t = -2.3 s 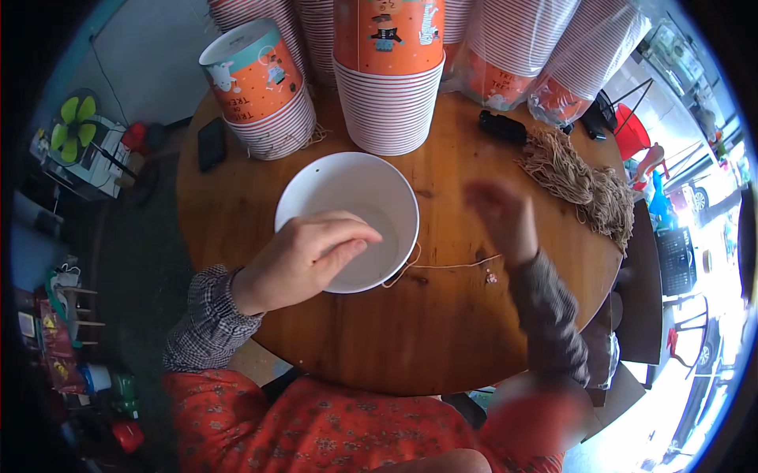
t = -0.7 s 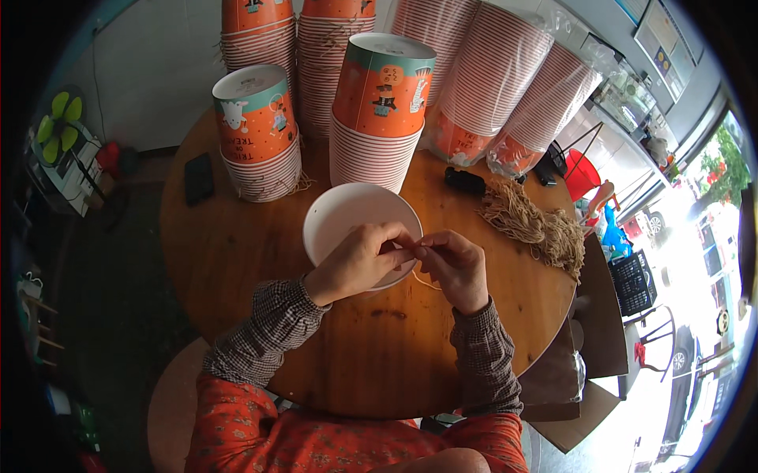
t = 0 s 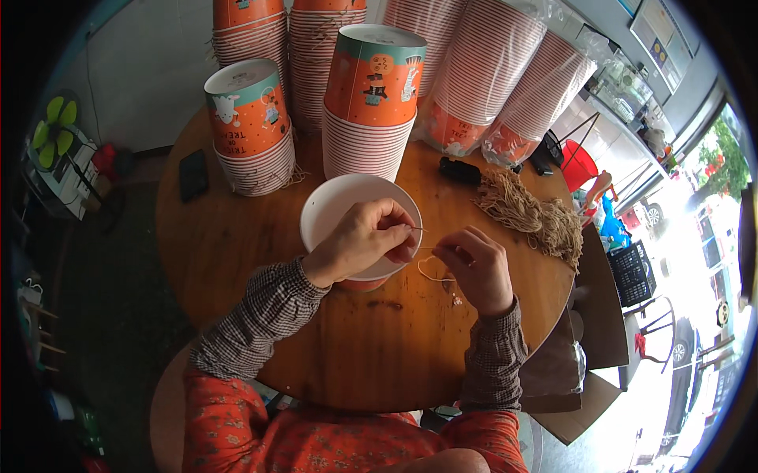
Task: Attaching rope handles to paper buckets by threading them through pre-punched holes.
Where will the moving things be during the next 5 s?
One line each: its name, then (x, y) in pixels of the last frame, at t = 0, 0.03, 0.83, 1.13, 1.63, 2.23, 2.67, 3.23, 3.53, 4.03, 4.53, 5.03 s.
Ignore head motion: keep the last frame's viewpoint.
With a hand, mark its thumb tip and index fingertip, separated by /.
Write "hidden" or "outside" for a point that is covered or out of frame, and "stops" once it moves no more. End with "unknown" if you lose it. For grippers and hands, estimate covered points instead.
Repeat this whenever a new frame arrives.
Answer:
piece of twine rope: (420, 260) (421, 262) (421, 278) (421, 277) (424, 276) (423, 276) (424, 276) (424, 275) (428, 275) (432, 277) (428, 275) (423, 275)
left hand: (405, 228)/(407, 228) (409, 229)/(410, 230) (425, 245)/(425, 248) (427, 246)/(427, 247) (421, 250)/(420, 249) (428, 256)/(430, 241) (424, 246)/(423, 238) (420, 246)/(422, 240) (422, 248)/(422, 240) (429, 247)/(426, 246) (424, 240)/(420, 238) (422, 246)/(423, 243)
right hand: (440, 252)/(442, 245) (440, 255)/(442, 248) (447, 244)/(450, 234) (440, 249)/(443, 243) (447, 257)/(447, 251) (429, 250)/(430, 251) (439, 243)/(425, 242) (426, 251)/(428, 242) (431, 251)/(436, 248) stops

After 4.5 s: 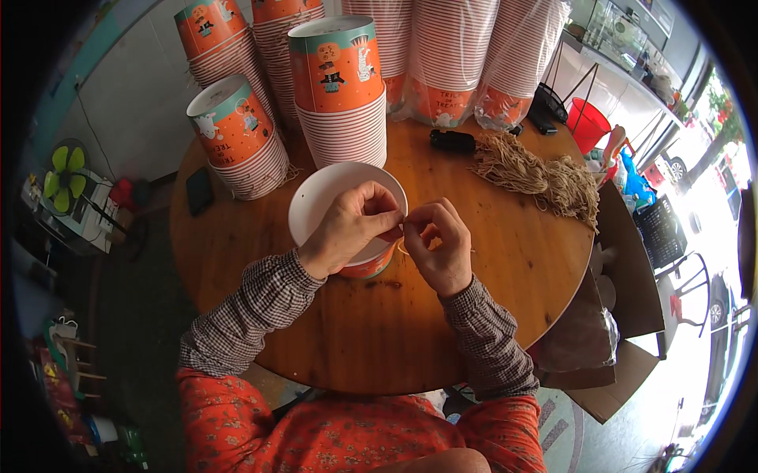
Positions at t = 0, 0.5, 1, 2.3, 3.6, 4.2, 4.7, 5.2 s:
orange paper bucket with white inside: (348, 218) (348, 218) (348, 218) (348, 218) (348, 218) (348, 218) (377, 211) (320, 248)
piece of twine rope: (402, 246) (398, 246) (397, 244) (406, 248) (417, 256) (451, 228) (441, 223) (364, 202)
left hand: (399, 211)/(397, 210) (399, 218)/(402, 215) (396, 216)/(400, 216) (409, 223)/(411, 219) (418, 238)/(415, 226) (406, 247)/(403, 243) (393, 254)/(396, 249) (244, 203)/(247, 189)
right hand: (407, 227)/(411, 220) (410, 222)/(413, 219) (409, 222)/(413, 217) (418, 212)/(418, 209) (424, 214)/(423, 213) (469, 201)/(475, 191) (465, 188)/(464, 186) (508, 184)/(500, 171)

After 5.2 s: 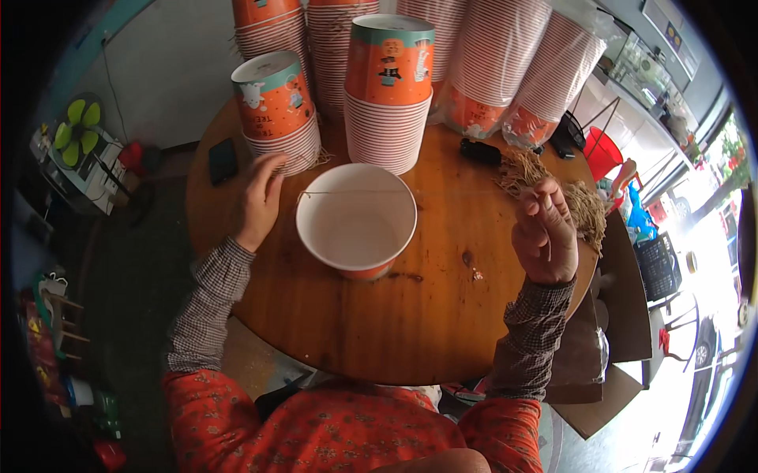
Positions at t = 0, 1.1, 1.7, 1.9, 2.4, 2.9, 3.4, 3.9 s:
orange paper bucket with white inside: (356, 221) (356, 221) (356, 221) (363, 238) (370, 230) (380, 239) (378, 249) (379, 254)
piece of twine rope: (415, 193) (397, 243) (394, 261) (381, 244) (393, 191) (389, 195) (382, 204) (411, 238)
left hand: (282, 177)/(288, 163) (425, 309)/(420, 305) (422, 305)/(426, 303) (402, 298)/(406, 271) (367, 270)/(363, 257) (378, 277)/(383, 252) (385, 271)/(390, 261) (375, 257)/(377, 252)
right hand: (544, 195)/(540, 184) (465, 297)/(453, 279) (437, 309)/(438, 304) (512, 271)/(513, 268) (417, 283)/(422, 278) (391, 282)/(397, 278) (395, 278)/(401, 273) (444, 252)/(445, 248)

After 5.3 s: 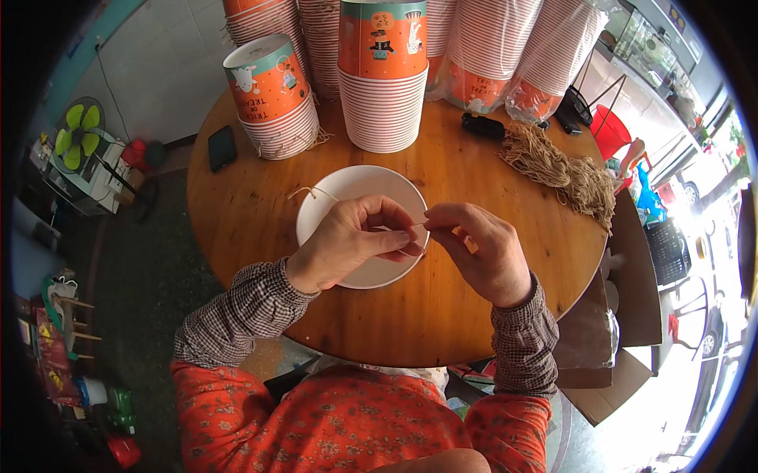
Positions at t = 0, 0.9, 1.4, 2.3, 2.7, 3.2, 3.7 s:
piece of twine rope: (397, 225) (401, 217) (413, 227) (413, 239) (424, 239) (407, 245) (404, 247)
left hand: (407, 235)/(410, 227) (422, 233)/(424, 220) (422, 244)/(428, 221) (423, 235)/(420, 226) (431, 236)/(433, 226) (419, 233)/(422, 226) (412, 243)/(419, 229)
right hand: (437, 234)/(434, 218) (445, 224)/(451, 205) (439, 230)/(438, 220) (438, 259)/(438, 250) (441, 247)/(443, 237) (420, 263)/(420, 251) (415, 252)/(416, 238)

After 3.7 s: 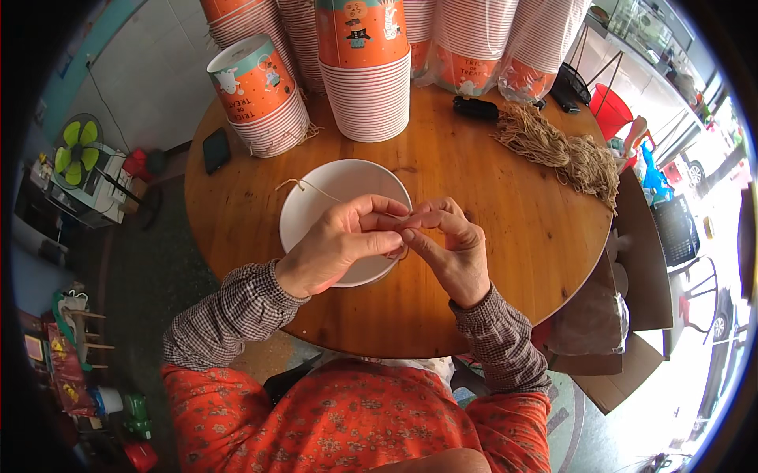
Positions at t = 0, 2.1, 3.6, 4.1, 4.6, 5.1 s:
left hand: (396, 229)/(406, 216) (390, 249)/(392, 240) (384, 233)/(395, 238) (384, 228)/(394, 235) (390, 241)/(397, 242) (390, 249)/(392, 244)
right hand: (403, 239)/(403, 225) (400, 251)/(405, 243) (400, 251)/(404, 243) (401, 247)/(408, 234) (407, 243)/(414, 235) (415, 230)/(419, 228)

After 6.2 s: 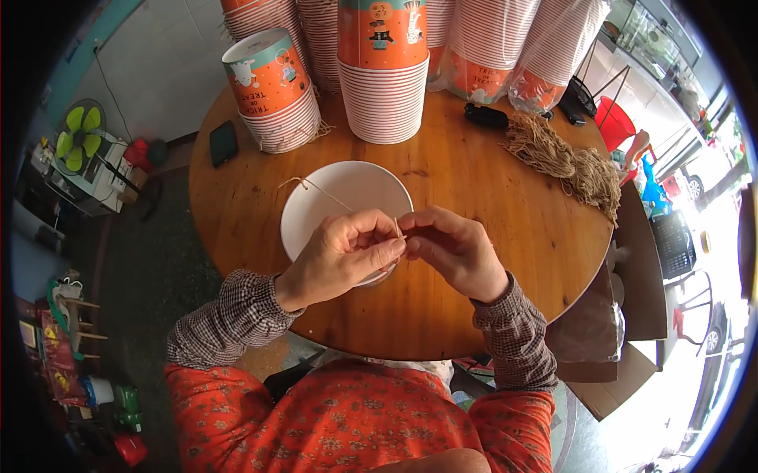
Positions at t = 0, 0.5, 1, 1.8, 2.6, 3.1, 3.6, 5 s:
orange paper bucket with white inside: (347, 223) (347, 223) (347, 223) (392, 207) (394, 203) (387, 203) (391, 199) (237, 44)
piece of twine rope: (355, 212) (360, 215) (429, 192) (451, 193) (396, 203) (387, 208) (393, 199) hidden
left hand: (400, 246)/(400, 248) (391, 256)/(387, 252) (391, 277)/(386, 274) (349, 258)/(372, 244) (404, 258)/(405, 250) (393, 267)/(395, 258) (397, 267)/(396, 262) (198, 83)/(200, 77)
right hand: (410, 239)/(404, 227) (414, 242)/(412, 230) (457, 208)/(458, 196) (468, 208)/(470, 200) (428, 261)/(421, 243) (426, 262)/(424, 255) (428, 265)/(425, 253) (438, 208)/(437, 192)

